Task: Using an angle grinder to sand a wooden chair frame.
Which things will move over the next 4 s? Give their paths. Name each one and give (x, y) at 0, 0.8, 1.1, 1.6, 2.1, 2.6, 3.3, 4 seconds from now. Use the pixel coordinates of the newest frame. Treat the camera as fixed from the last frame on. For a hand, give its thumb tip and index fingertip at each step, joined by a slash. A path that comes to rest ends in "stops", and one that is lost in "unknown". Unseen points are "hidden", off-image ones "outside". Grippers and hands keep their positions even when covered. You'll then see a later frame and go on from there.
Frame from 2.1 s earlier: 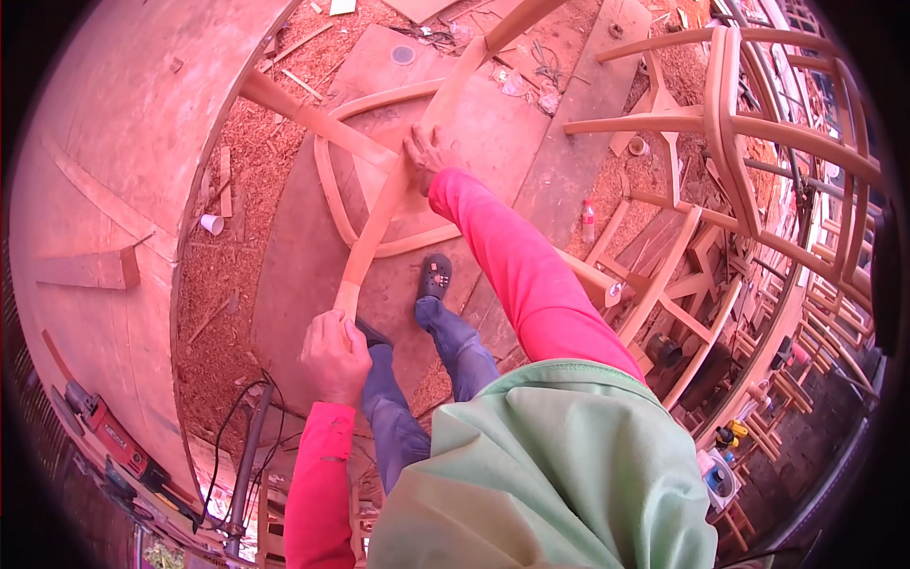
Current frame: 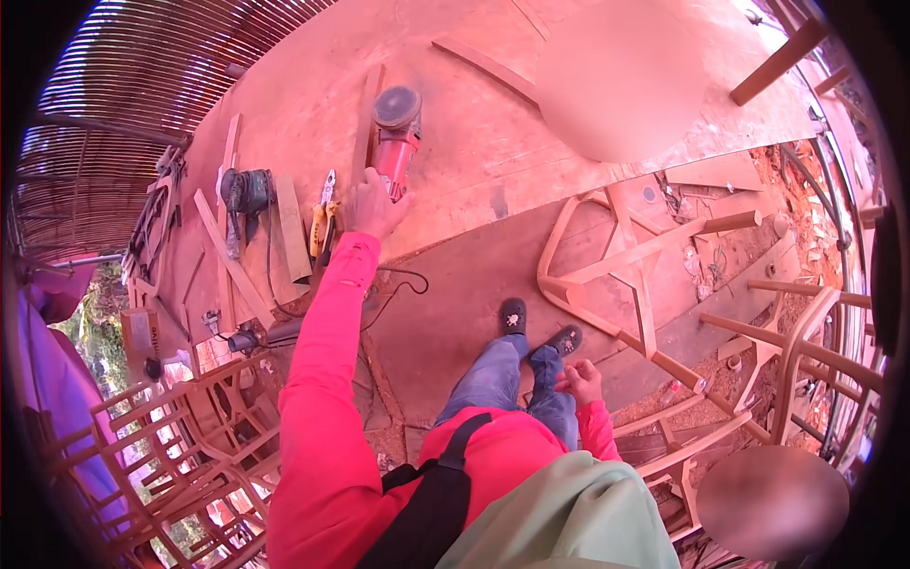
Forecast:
red angle grinder: (392, 154) (663, 345) (689, 355) (680, 347) (667, 352) (669, 350) (677, 312) (671, 297)
left hand: (405, 195)/(371, 179) (645, 389)/(639, 353) (660, 396)/(661, 357) (615, 310)/(632, 289) (619, 290)/(636, 274) (633, 260)/(637, 230) (655, 346)/(675, 320) (652, 338)/(662, 313)
right hand: (567, 366)/(567, 366) (650, 376)/(624, 339) (679, 375)/(654, 349) (678, 363)/(664, 345) (665, 364)/(652, 350) (665, 363)/(652, 351) (677, 316)/(667, 313) (662, 305)/(660, 306)

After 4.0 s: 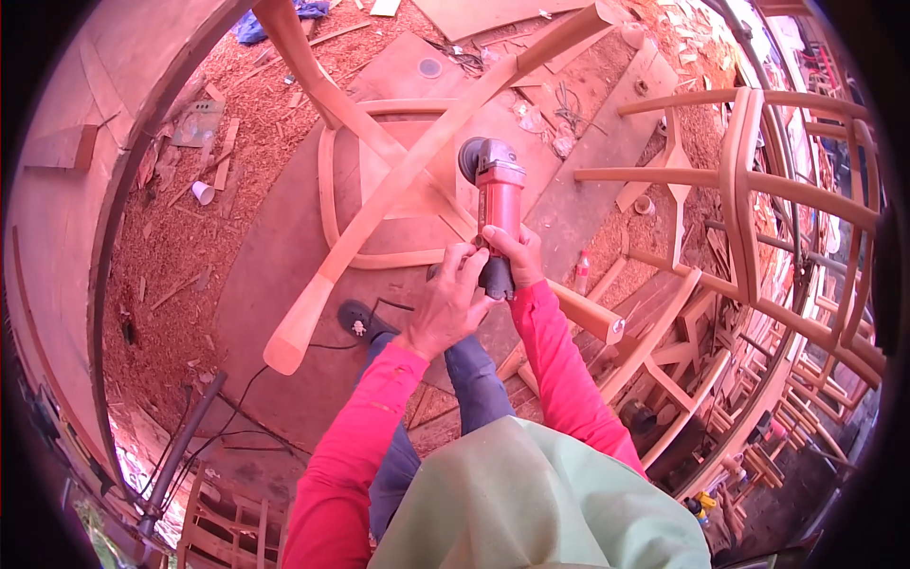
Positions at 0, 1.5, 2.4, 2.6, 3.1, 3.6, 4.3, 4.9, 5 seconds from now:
red angle grinder: (498, 208) (432, 173) (440, 175) (432, 177) (412, 205) (439, 168) (385, 179) (430, 180) (433, 176)
left hand: (491, 297)/(486, 251) (439, 171)/(431, 184) (449, 172)/(439, 182) (441, 175)/(432, 186) (418, 202)/(413, 208) (448, 164)/(437, 176) (388, 173)/(387, 177) (436, 175)/(429, 185) (441, 171)/(434, 178)
right hand: (486, 229)/(487, 227) (421, 203)/(430, 189) (427, 200)/(439, 190) (418, 208)/(431, 195) (402, 235)/(411, 221) (428, 194)/(436, 184) (376, 209)/(385, 194) (416, 207)/(428, 198) (421, 201)/(432, 192)

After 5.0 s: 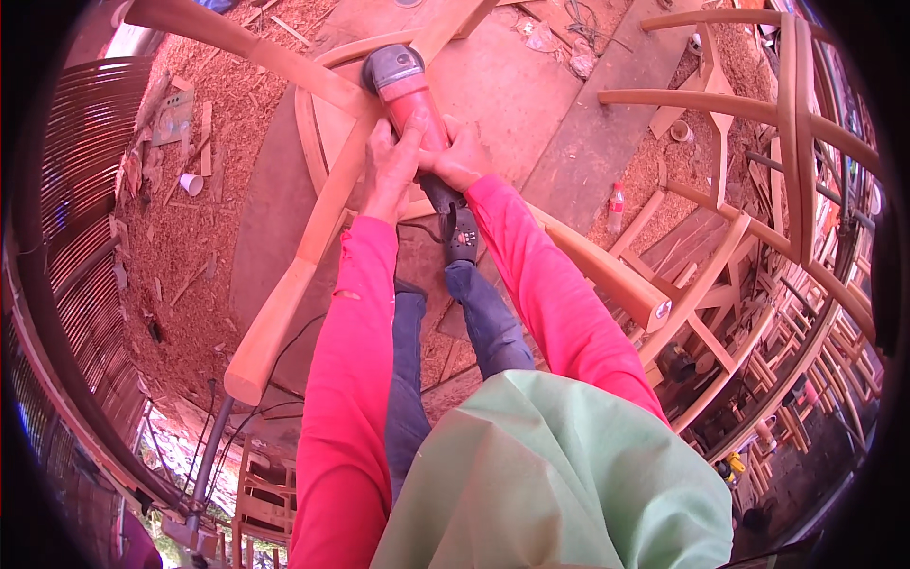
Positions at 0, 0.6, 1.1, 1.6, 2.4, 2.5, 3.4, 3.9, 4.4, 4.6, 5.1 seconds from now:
red angle grinder: (414, 117) (421, 122) (398, 157) (414, 147) (401, 112) (387, 124) (412, 114) (426, 160) (560, 151) (551, 154) (546, 157)
left hand: (421, 110)/(417, 118) (430, 119)/(424, 128) (416, 149)/(403, 159) (436, 142)/(425, 145) (416, 102)/(402, 121) (404, 110)/(396, 125) (428, 106)/(409, 122) (404, 157)/(410, 166) (390, 125)/(378, 81) (382, 131)/(379, 89) (350, 120)/(356, 79)
right hand: (401, 151)/(419, 136) (410, 160)/(428, 142) (397, 200)/(411, 174) (412, 181)/(429, 165) (394, 151)/(408, 135) (384, 161)/(396, 138) (404, 155)/(419, 139) (411, 195)/(421, 175) (535, 166)/(541, 166) (529, 174)/(535, 171) (521, 179)/(529, 173)

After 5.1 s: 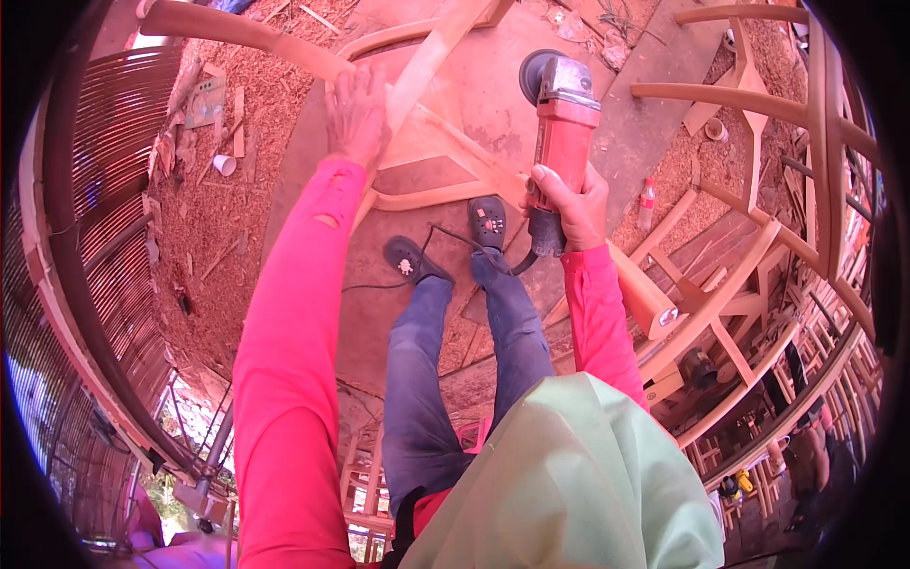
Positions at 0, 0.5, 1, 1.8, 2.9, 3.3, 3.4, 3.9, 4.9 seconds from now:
red angle grinder: (562, 148) (541, 149) (532, 156) (422, 152) (416, 150) (418, 151) (417, 144) (407, 141) (550, 184)
left hand: (373, 109)/(378, 70) (374, 122)/(383, 81) (391, 133)/(394, 91) (424, 162)/(418, 166) (427, 156)/(419, 166) (423, 157)/(414, 168) (426, 151)/(416, 161) (414, 147)/(407, 160) (393, 172)/(387, 130)
right hand: (535, 170)/(545, 164) (516, 173)/(527, 164) (507, 181)/(519, 173) (407, 186)/(421, 167) (406, 185)/(422, 167) (404, 185)/(423, 170) (407, 177)/(423, 161) (397, 175)/(413, 158) (522, 204)/(532, 198)

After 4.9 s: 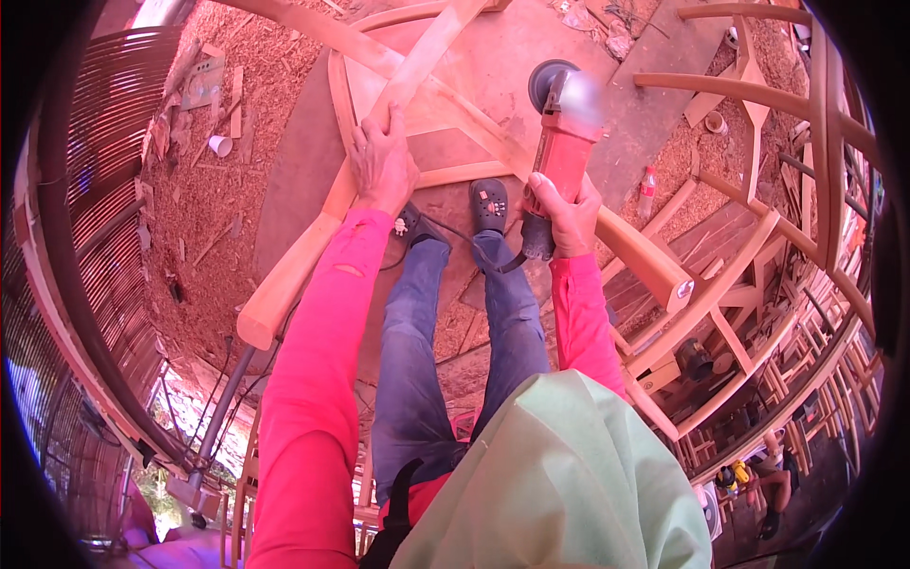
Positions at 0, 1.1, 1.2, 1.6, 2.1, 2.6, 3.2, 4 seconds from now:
red angle grinder: (562, 158) (563, 153) (562, 153) (524, 151) (414, 152) (421, 147) (399, 151) (420, 140)
left hand: (398, 146)/(393, 103) (410, 111)/(440, 70) (408, 111)/(438, 70) (423, 110)/(405, 82) (420, 159)/(419, 160) (426, 147)/(426, 147) (404, 148)/(404, 155) (427, 138)/(422, 147)
right hand: (534, 176)/(543, 172) (535, 173)/(545, 168) (533, 173)/(544, 167) (497, 176)/(511, 168) (401, 183)/(428, 179) (407, 169)/(432, 168) (389, 175)/(416, 170) (407, 162)/(430, 159)

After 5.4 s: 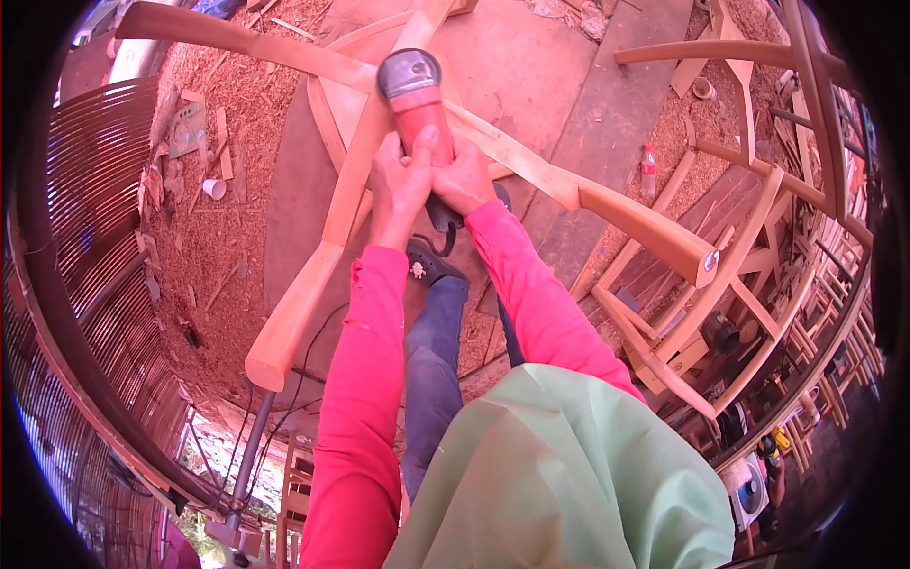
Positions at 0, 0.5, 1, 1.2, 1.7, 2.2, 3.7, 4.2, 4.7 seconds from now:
red angle grinder: (422, 128) (443, 119) (423, 132) (441, 123) (395, 94) (372, 122) (437, 97) (435, 152) (417, 104)
left hand: (430, 129)/(421, 139) (452, 122)/(436, 129) (431, 137)/(423, 145) (450, 126)/(442, 133) (401, 91)/(396, 113) (378, 115)/(380, 133) (455, 98)/(435, 119) (453, 157)/(436, 164) (432, 102)/(416, 124)
right hand: (411, 162)/(428, 147) (427, 147)/(442, 138) (409, 165)/(429, 148) (425, 155)/(440, 137) (389, 123)/(404, 113) (369, 148)/(390, 135) (435, 128)/(445, 116) (435, 189)/(446, 166) (416, 134)/(424, 120)

